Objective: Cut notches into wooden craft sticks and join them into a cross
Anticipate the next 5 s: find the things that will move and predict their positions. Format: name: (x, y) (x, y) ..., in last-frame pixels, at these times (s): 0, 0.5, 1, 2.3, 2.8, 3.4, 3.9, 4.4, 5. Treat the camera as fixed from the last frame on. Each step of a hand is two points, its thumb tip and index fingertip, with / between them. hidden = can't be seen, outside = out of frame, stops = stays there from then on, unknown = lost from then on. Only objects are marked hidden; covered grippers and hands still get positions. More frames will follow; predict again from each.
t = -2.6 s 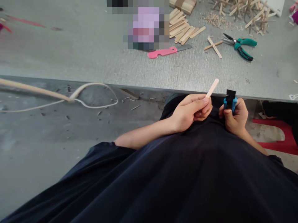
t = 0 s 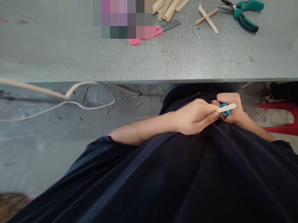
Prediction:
wooden craft stick: (222, 110) (217, 113) (218, 108) (175, 28) outside outside outside outside outside
blue utility knife: (224, 110) (222, 110) (223, 110) (199, 32) (213, 34) stops
green-handled needle-nose pliers: (239, 11) (239, 11) (239, 11) (239, 11) (237, 19) outside (237, 1) (238, 1) (237, 5)
left hand: (227, 118)/(208, 122) (219, 122)/(202, 124) (223, 116)/(206, 122) (182, 39)/(176, 40) outside outside outside outside outside
right hand: (205, 106)/(227, 109) (208, 104)/(225, 110) (205, 107)/(226, 109) (193, 50)/(195, 36) (229, 32)/(227, 19) (233, 2)/outside (223, 13)/(223, 10) (221, 17)/(223, 16) (220, 25)/(226, 20)

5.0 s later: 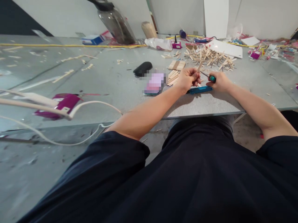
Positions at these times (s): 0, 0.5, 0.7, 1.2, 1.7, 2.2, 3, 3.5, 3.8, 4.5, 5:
left hand: (199, 73)/(198, 76) (201, 71)/(198, 76) (201, 71)/(198, 75) (202, 66)/(198, 73) (201, 69)/(200, 75) (200, 69)/(200, 75) (200, 71)/(200, 74) (200, 73)/(200, 74) stops

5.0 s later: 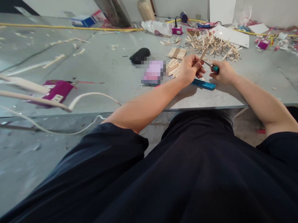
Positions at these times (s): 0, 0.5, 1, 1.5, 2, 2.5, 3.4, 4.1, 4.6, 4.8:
green-handled needle-nose pliers: (215, 69) (215, 69) (216, 69) (216, 65) (215, 66) (215, 68) (219, 61) (218, 66) stops
right hand: (206, 76)/(214, 72) (207, 79)/(214, 74) (208, 78)/(214, 73) (212, 69)/(214, 66) (208, 71)/(214, 69) (208, 77)/(213, 72) (212, 68)/(214, 63) (214, 71)/(211, 69) stops

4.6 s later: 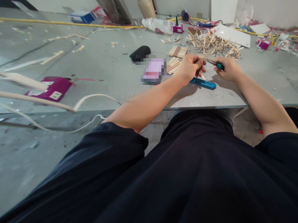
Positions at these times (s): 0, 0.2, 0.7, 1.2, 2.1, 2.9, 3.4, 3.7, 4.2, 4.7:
right hand: (211, 71)/(213, 69) (212, 70)/(212, 68) (214, 70)/(211, 68) (213, 70)/(211, 68) (210, 73)/(214, 72) (206, 79)/(214, 76) (207, 79)/(214, 74) (215, 71)/(216, 69) (216, 71)/(214, 69) (213, 73)/(214, 72)

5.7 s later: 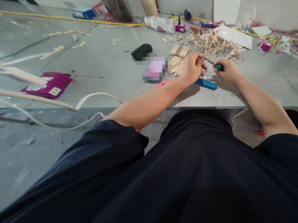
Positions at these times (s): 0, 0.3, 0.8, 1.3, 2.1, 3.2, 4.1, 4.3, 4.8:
right hand: (212, 72)/(215, 71) (211, 71)/(215, 71) (207, 75)/(215, 73) (207, 82)/(215, 78) (217, 69)/(214, 65) (213, 70)/(213, 69) (213, 72)/(210, 72) stops

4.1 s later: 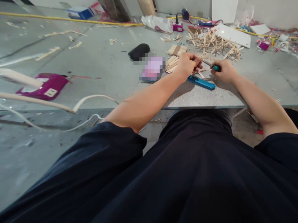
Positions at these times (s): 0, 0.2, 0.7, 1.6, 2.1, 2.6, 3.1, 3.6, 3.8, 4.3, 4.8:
wooden craft stick: (201, 59) (201, 60) (201, 59) (200, 58) (200, 58) (201, 56) (202, 55) (201, 55) (201, 55) (197, 51) (201, 57)
left hand: (199, 59)/(199, 63) (200, 59)/(201, 63) (200, 61)/(199, 64) (199, 59)/(201, 62) (200, 59)/(200, 62) (198, 59)/(202, 60) (198, 58)/(201, 58) (200, 56)/(199, 58) (199, 58)/(199, 60) (195, 53)/(195, 55) (200, 57)/(201, 61)
right hand: (212, 72)/(209, 71) (212, 71)/(209, 71) (210, 71)/(209, 73) (212, 70)/(210, 69) (211, 70)/(211, 69) (212, 70)/(213, 69) (210, 69)/(213, 69) (209, 70)/(213, 68) (205, 78)/(214, 73) (208, 82)/(215, 78) (213, 73)/(214, 70)

